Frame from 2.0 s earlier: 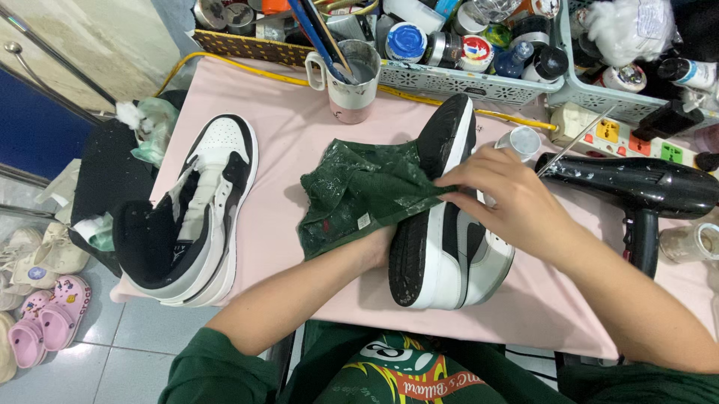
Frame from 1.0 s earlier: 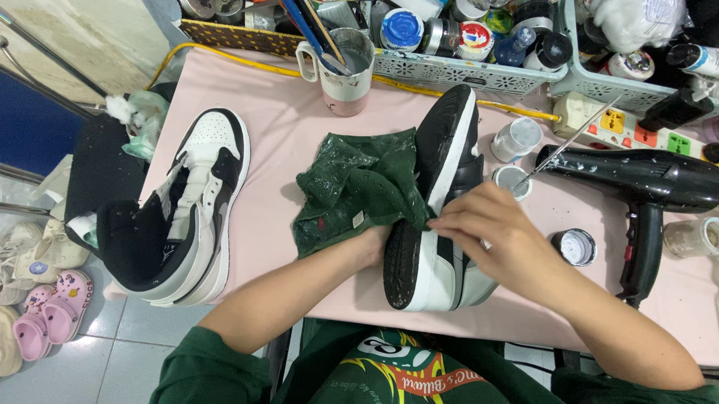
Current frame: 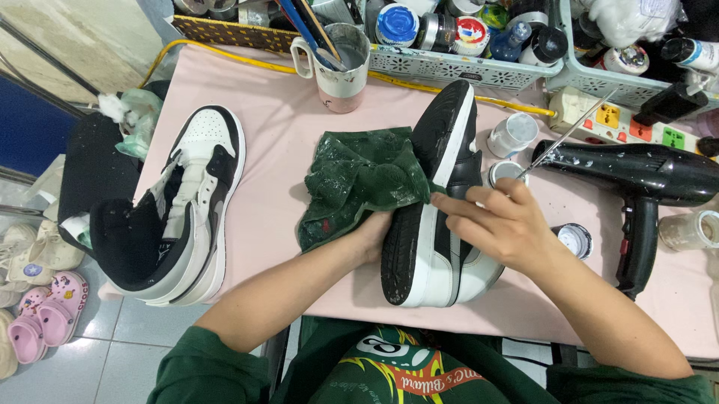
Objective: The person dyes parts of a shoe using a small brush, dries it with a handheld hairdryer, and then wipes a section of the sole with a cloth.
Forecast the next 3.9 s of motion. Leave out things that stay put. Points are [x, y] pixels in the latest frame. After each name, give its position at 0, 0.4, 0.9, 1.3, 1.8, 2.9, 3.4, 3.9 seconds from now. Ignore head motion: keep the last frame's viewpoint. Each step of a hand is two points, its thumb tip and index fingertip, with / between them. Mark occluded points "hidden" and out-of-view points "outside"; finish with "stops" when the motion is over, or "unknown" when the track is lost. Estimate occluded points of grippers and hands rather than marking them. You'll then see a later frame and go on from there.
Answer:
black hairdryer: [638, 177] [638, 177] [638, 177] [638, 177] [638, 177] [638, 177] [647, 179] [651, 224]
left hand: [405, 188]/[431, 207] [405, 194]/[428, 212] [404, 191]/[429, 211] [406, 189]/[431, 207] [410, 185]/[436, 193] [407, 180]/[430, 189] stops
right hand: [456, 223]/[464, 222] [451, 236]/[463, 240] [453, 242]/[457, 243] [458, 229]/[471, 232] [427, 157]/[465, 158] [671, 234]/[678, 235] [618, 228]/[631, 234] [672, 281]/[673, 300]

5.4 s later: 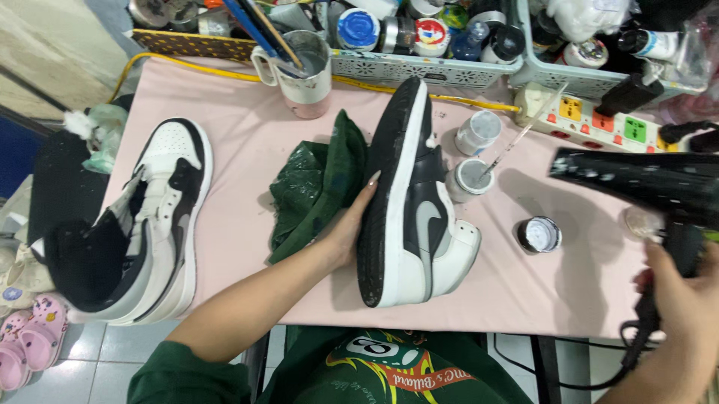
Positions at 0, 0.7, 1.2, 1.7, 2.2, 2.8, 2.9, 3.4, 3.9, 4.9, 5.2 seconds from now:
black hairdryer: [668, 189] [582, 158] stops
thin clear-handled paintbrush: [521, 132] [521, 132] [521, 132] [521, 132] [521, 132] [526, 132] [528, 131] [595, 143] [557, 147] [599, 164] [557, 146]
right hand: [652, 249]/[667, 254] [570, 229]/[585, 217] [428, 236]/[428, 227] [432, 233]/[432, 222] [529, 176]/[555, 170] [527, 141]/[533, 138] [516, 140]/[522, 146] [598, 136]/[589, 149] [523, 143]/[537, 156] [567, 162]/[572, 168] [512, 148]/[529, 161]

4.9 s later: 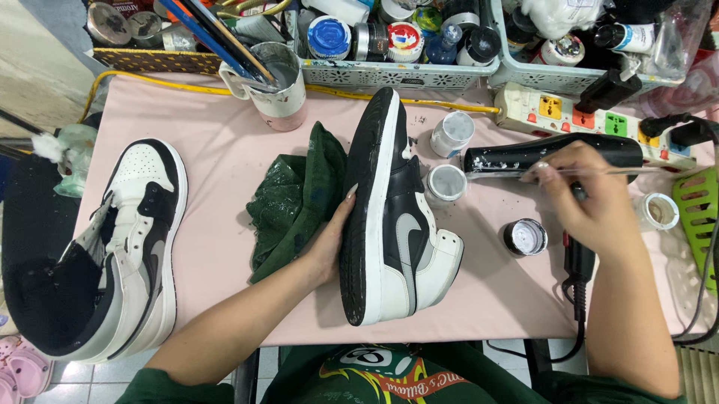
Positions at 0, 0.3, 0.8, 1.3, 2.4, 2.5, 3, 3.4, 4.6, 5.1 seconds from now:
thin clear-handled paintbrush: [573, 172] [531, 154] [544, 139] [565, 144] [572, 170] [551, 180] [503, 186] [484, 195] [492, 219] [491, 236]
right hand: [543, 168]/[548, 174] [489, 155]/[506, 168] [539, 113]/[546, 137] [551, 133]/[554, 149] [570, 170]/[573, 180] [569, 174]/[574, 176] [468, 182]/[480, 182] [437, 212]/[447, 207] [444, 208]/[463, 201] [432, 243]/[445, 232]

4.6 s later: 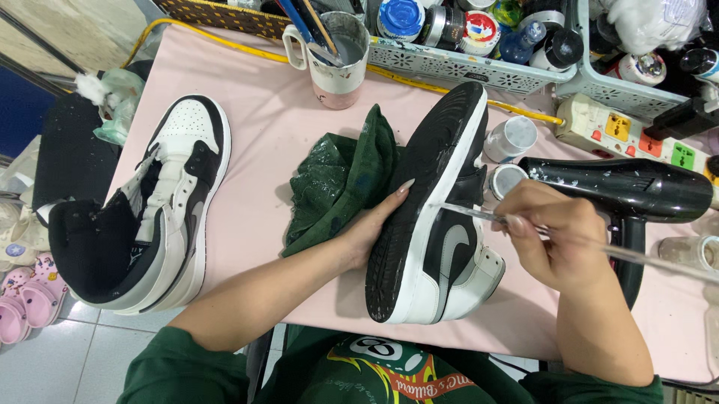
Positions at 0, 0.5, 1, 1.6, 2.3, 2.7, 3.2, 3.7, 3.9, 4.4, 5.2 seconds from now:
thin clear-handled paintbrush: [567, 238] [564, 256] [567, 243] [567, 238] [558, 299] [559, 298] [556, 291] [557, 292] [557, 292] [552, 292] [559, 296]
right hand: [514, 217]/[539, 214] [494, 253]/[512, 243] [506, 223]/[533, 219] [511, 222]/[533, 225] [521, 253]/[525, 265] [526, 258]/[550, 253] [510, 240]/[511, 252] [510, 239]/[511, 257] [514, 240]/[524, 247] [510, 238]/[536, 251] [516, 247]/[523, 256]

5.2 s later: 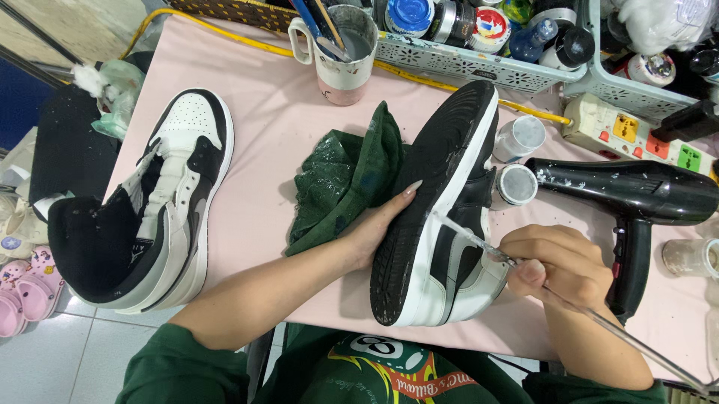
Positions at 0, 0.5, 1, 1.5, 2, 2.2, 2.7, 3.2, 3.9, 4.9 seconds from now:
thin clear-handled paintbrush: [567, 300] [561, 305] [566, 301] [567, 301] [574, 287] [571, 286] [573, 287] [564, 294] [563, 298] [557, 262]
right hand: [524, 249]/[531, 258] [516, 252]/[532, 262] [520, 247]/[527, 257] [520, 255]/[542, 260] [534, 241]/[553, 247] [538, 244]/[550, 246] [538, 242]/[542, 253] [521, 240]/[513, 245] [529, 247]/[531, 261] [579, 248]/[598, 259]

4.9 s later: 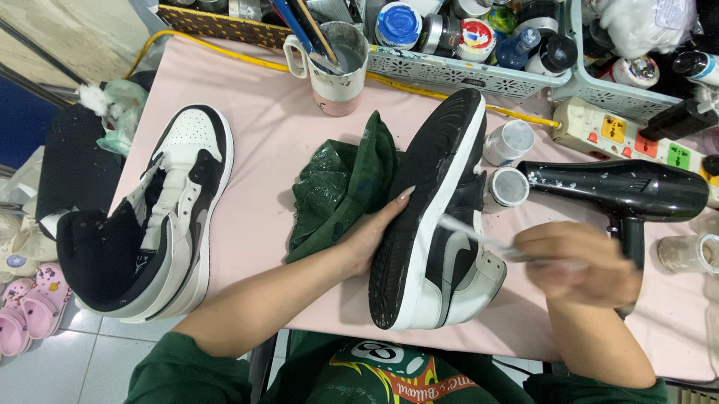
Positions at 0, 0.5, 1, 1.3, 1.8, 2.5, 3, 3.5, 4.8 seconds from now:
thin clear-handled paintbrush: [545, 260] [652, 202] outside [669, 224] [615, 222] [582, 177] [576, 176] [558, 163] [561, 212]
right hand: [564, 245]/[584, 255] outside/[712, 198] outside [717, 220]/[704, 235] [585, 197]/[593, 225] [571, 148]/[574, 181] [592, 153]/[585, 170] [513, 167]/[516, 180] [524, 220]/[535, 205]

